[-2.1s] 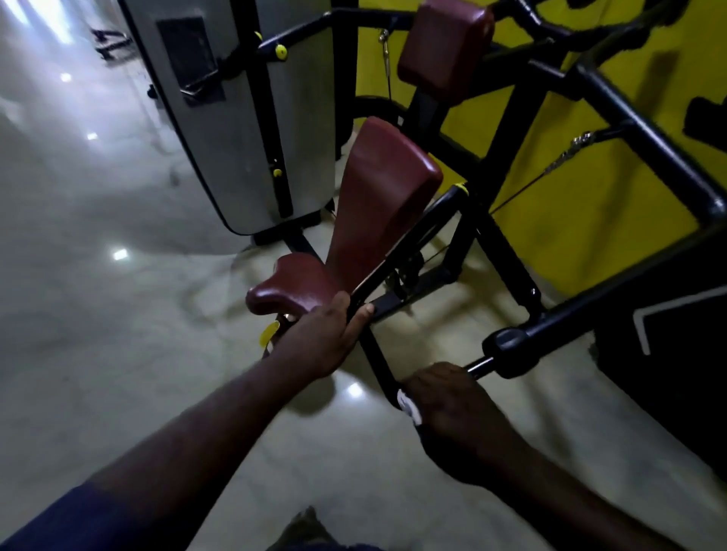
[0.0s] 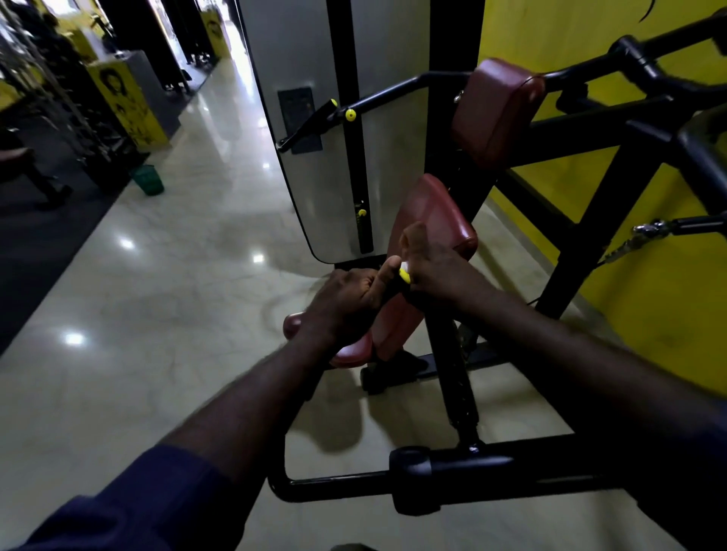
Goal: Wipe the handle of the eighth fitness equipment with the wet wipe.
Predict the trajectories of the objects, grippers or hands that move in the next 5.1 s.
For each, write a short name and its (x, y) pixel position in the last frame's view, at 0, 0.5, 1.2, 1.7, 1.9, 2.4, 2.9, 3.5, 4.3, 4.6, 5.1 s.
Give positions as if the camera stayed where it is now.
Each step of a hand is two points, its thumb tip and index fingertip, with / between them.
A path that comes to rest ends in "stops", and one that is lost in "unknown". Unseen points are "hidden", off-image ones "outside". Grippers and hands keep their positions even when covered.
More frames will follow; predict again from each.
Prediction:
white wet wipe: (406, 268) (419, 285) (429, 340) (446, 328) (444, 319) (459, 316) (432, 312) (412, 326) (448, 383) (431, 354) (451, 397)
left hand: (396, 257)/(384, 302) (396, 260)/(381, 304) (395, 263)/(388, 303) (396, 263)/(396, 285) (396, 265)/(389, 293) (394, 264)/(387, 291) (396, 268)/(370, 306) (392, 269)/(384, 298) (397, 269)/(377, 303) (396, 268)/(381, 298) (400, 270)/(384, 295)
right hand: (400, 271)/(411, 247) (397, 253)/(400, 281) (426, 369)/(417, 360) (428, 339)/(446, 311) (422, 320)/(430, 332) (466, 290)/(438, 313) (423, 316)/(444, 338) (397, 310)/(406, 318) (415, 390)/(425, 390) (408, 341)/(435, 300) (423, 418)/(444, 387)

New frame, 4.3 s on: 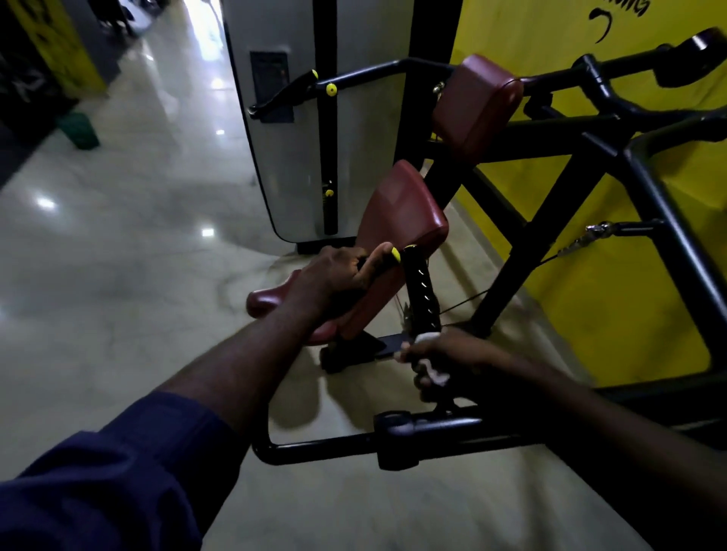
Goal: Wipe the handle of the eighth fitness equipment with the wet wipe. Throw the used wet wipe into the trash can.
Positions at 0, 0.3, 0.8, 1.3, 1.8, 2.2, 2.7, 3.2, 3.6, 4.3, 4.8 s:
white wet wipe: (429, 356) (412, 329) (428, 369) (423, 343) (398, 242) (395, 252) (419, 292) (386, 237) (347, 173) outside outside
left hand: (391, 247)/(364, 280) (389, 246)/(368, 275) (393, 249)/(370, 273) (392, 249)/(359, 283) (388, 250)/(358, 282) (388, 250)/(363, 278) (387, 250)/(379, 275) (375, 258)/(363, 284) (292, 200)/(287, 220) outside outside
right hand: (398, 362)/(407, 362) (392, 316)/(417, 280) (403, 388)/(421, 360) (399, 305)/(414, 323) (386, 231)/(390, 238) (387, 256)/(395, 262) (405, 289)/(418, 297) (410, 247)/(412, 259) (337, 168)/(346, 173) outside outside

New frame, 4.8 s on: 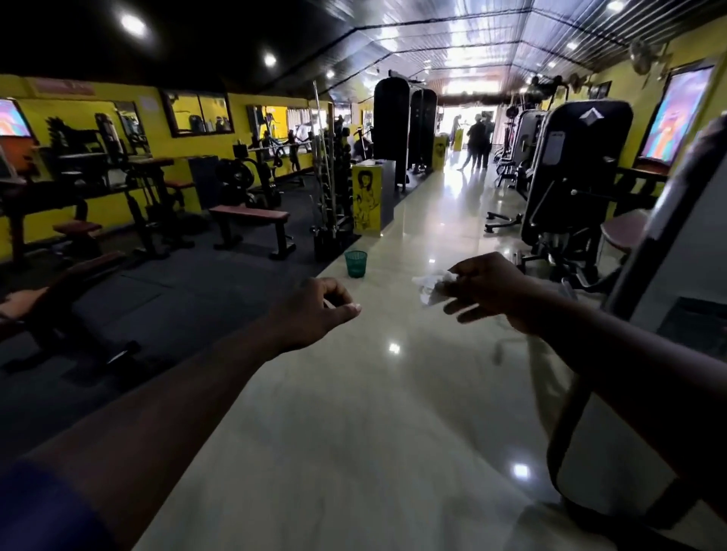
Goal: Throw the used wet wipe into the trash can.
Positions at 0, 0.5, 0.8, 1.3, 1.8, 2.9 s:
white wet wipe: (434, 287) (366, 214) (368, 198) (356, 174) (354, 161) (354, 206)
left hand: (359, 307)/(349, 308) (317, 218)/(312, 216) (333, 197)/(330, 194) (330, 175)/(328, 174) (334, 160)/(332, 160) (345, 202)/(344, 203)
right hand: (439, 287)/(442, 288) (368, 211)/(367, 207) (373, 197)/(373, 194) (358, 170)/(358, 169) (358, 159)/(359, 159) (355, 206)/(356, 205)

